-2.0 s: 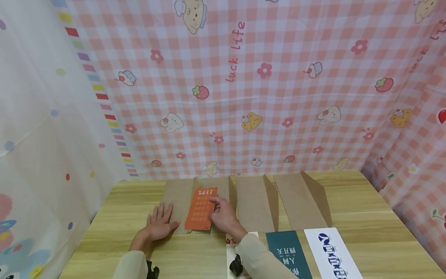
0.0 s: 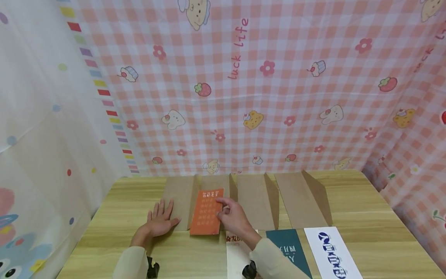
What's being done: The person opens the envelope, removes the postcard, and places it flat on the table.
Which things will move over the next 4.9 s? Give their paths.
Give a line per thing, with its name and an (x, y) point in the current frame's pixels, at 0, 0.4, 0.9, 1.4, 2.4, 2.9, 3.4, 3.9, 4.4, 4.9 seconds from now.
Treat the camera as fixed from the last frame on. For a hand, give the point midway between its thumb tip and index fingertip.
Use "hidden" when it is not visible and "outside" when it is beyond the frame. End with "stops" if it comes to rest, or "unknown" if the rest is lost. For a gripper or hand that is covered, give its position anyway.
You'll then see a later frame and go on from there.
orange postcard: (207, 212) (207, 216) (206, 220) (207, 227) (210, 239) (207, 245) (202, 250) (202, 252) stops
right hand: (215, 203) (215, 206) (214, 209) (215, 212) (216, 219) (215, 226) (210, 233) (210, 235) stops

